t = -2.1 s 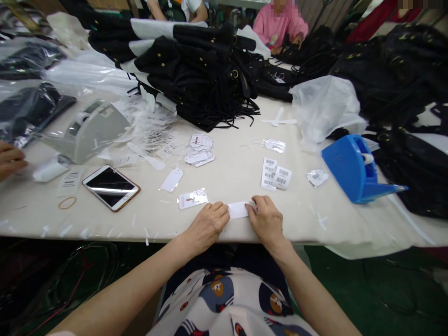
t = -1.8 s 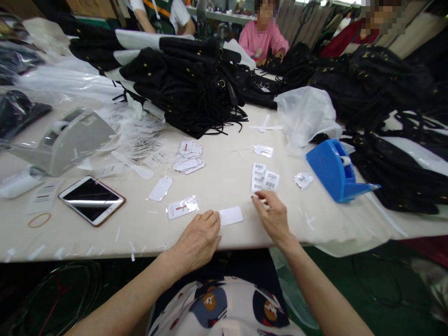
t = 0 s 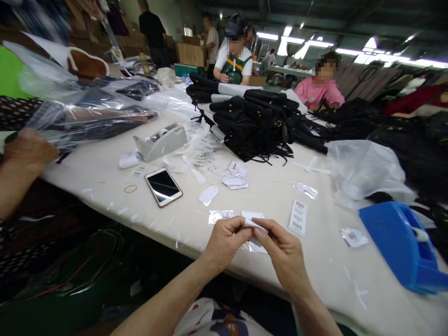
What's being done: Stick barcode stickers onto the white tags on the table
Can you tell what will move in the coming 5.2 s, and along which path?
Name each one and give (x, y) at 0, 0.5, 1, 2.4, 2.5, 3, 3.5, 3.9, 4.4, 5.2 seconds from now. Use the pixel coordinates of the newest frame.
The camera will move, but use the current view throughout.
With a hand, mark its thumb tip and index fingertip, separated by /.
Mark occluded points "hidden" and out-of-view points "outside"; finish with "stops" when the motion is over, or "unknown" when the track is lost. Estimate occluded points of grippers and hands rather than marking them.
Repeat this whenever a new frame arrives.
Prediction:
small roll of barcode stickers: (253, 225) (238, 224) (229, 220) (272, 211) (277, 211) stops
barcode sticker: hidden hidden hidden (298, 229) (303, 236) (294, 244) (271, 218) (269, 187) (276, 202) (310, 206)
left hand: (254, 231)/(258, 233) (239, 229)/(236, 240) (230, 226)/(225, 236) (267, 205)/(265, 193) (269, 205)/(266, 200) (290, 238)/(281, 243) (267, 213)/(263, 218) (261, 202)/(262, 195) (271, 221)/(271, 208) (245, 220)/(246, 211)
right hand: (257, 231)/(252, 223) (244, 226)/(240, 225) (235, 220)/(230, 221) (299, 240)/(319, 215) (302, 248)/(324, 219) (295, 259)/(318, 223) (291, 228)/(292, 218) (283, 218)/(275, 213) (277, 215)/(272, 212) (320, 209)/(315, 213)

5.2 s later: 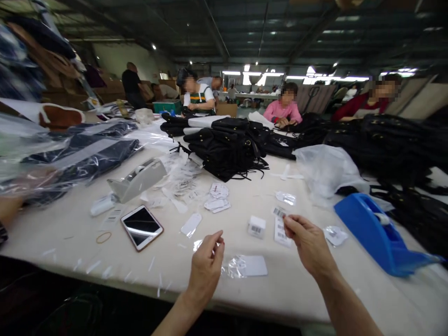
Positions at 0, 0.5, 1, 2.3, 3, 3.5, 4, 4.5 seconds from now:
barcode sticker: (280, 214) (257, 256) (255, 261) hidden hidden (256, 265) (254, 263) (256, 268)
left hand: (225, 243)/(226, 232) (239, 277)/(250, 269) (240, 276)/(248, 269) (242, 280)/(251, 268) (241, 277)/(248, 270) (242, 271)/(239, 254) (242, 268)/(240, 257) (248, 271)/(249, 264)
right hand: (287, 215)/(286, 220) (264, 253)/(268, 263) (260, 261)/(265, 270) (250, 283)/(247, 261) (252, 287)/(250, 263) (263, 266)/(263, 253) (264, 261)/(264, 258) (264, 263)/(266, 256)

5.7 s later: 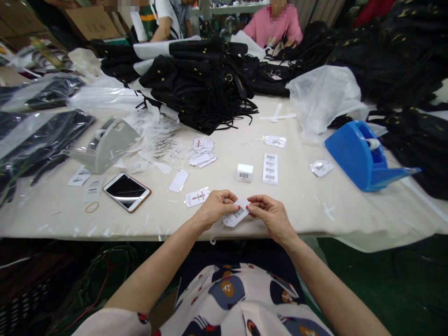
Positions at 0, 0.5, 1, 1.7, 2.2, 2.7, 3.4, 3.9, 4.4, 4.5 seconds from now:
white tag in clear sleeve: (237, 214) (243, 215) (248, 216) (246, 214) (249, 211) (249, 211) (247, 224) (254, 211) (264, 195) (273, 174)
barcode sticker: (239, 213) (246, 212) (251, 214) (249, 212) (251, 209) (252, 209) (250, 222) (257, 210) (268, 194) (276, 174)
left hand: (243, 209)/(238, 204) (243, 215)/(239, 212) (244, 220)/(239, 216) (242, 218)/(239, 215) (237, 216)/(239, 216) (237, 216)/(239, 216) (248, 221)/(247, 220) (249, 216)/(247, 214) (241, 199)/(241, 207) (235, 191)/(236, 196)
right hand: (248, 207)/(250, 202) (253, 204)/(255, 203) (253, 201)/(257, 201) (255, 208)/(251, 197) (261, 212)/(261, 210) (263, 217)/(259, 210) (258, 212)/(260, 210) (262, 203)/(261, 205) (271, 187)/(273, 185) (278, 167)/(280, 167)

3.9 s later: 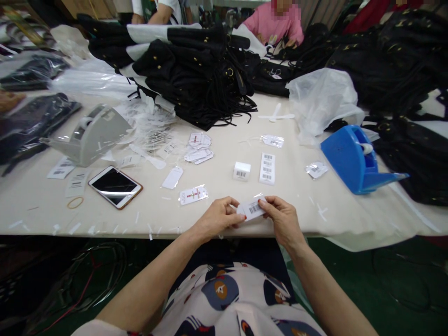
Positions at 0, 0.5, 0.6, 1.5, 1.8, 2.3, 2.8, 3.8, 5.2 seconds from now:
white tag in clear sleeve: (251, 209) (261, 194) (271, 173) (274, 140) stops
small roll of barcode stickers: (242, 171) (242, 171) (242, 171) (241, 174) (254, 165) (258, 156) stops
barcode sticker: (254, 208) (265, 193) (274, 173) (276, 141) stops
white tag with red print in clear sleeve: (193, 194) (193, 194) (193, 194) (193, 194) (194, 194) (195, 194) (211, 195) (240, 202) (238, 201)
left hand: (247, 215)/(244, 212) (239, 197)/(238, 205) (233, 189)/(233, 194) (242, 174)/(239, 179) (210, 181)/(210, 176) (189, 202)/(185, 192) (210, 204)/(204, 191) (236, 207)/(234, 215) (235, 200)/(234, 206)
right hand: (260, 202)/(259, 203) (269, 186)/(271, 184) (277, 166)/(279, 166) (248, 177)/(252, 168) (258, 167)/(260, 160) (224, 191)/(221, 186) (218, 197)/(221, 191) (250, 192)/(250, 195) (254, 196)/(253, 199)

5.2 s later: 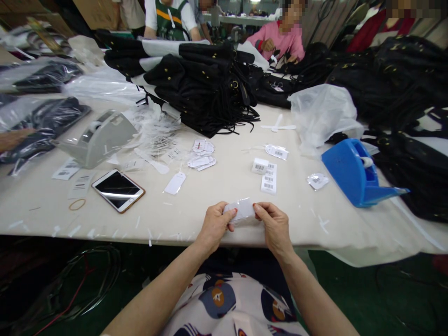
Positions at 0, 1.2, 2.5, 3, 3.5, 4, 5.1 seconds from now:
small roll of barcode stickers: (260, 166) (260, 166) (260, 166) (258, 165) (237, 210) (237, 219) (238, 212)
barcode sticker: hidden hidden hidden hidden hidden (246, 209) (271, 197)
left hand: (237, 210)/(236, 215) (233, 211)/(228, 214) (222, 218)/(230, 214) (220, 217)/(230, 213) (222, 210)/(225, 191) (240, 220)/(243, 217) (241, 210)/(242, 211)
right hand: (257, 206)/(256, 209) (255, 208)/(255, 213) (250, 211)/(248, 211) (259, 164)/(267, 161) (246, 203)/(238, 202) (250, 208)/(243, 201) (276, 200)/(268, 197)

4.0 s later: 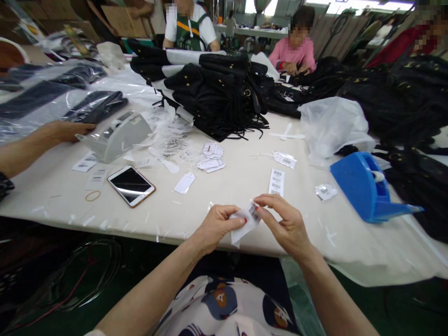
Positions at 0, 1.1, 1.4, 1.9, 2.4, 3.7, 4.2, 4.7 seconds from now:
small roll of barcode stickers: (245, 221) (247, 215) (239, 188) (243, 186) stops
barcode sticker: (255, 213) (279, 203) (285, 234) (275, 238) (268, 243) (252, 229) (246, 217) (245, 216)
left hand: (249, 222)/(251, 221) (250, 213)/(250, 215) (243, 190)/(246, 182) (266, 220)/(262, 233) (263, 222)/(258, 237) (239, 221)/(236, 225) (233, 224)/(239, 222) (232, 223)/(239, 221)
right hand: (259, 212)/(253, 204) (285, 207)/(276, 203) (297, 241)/(289, 207) (283, 249)/(279, 208) (274, 255)/(278, 211) (260, 223)/(260, 225) (252, 213)/(254, 216) (250, 212)/(252, 216)

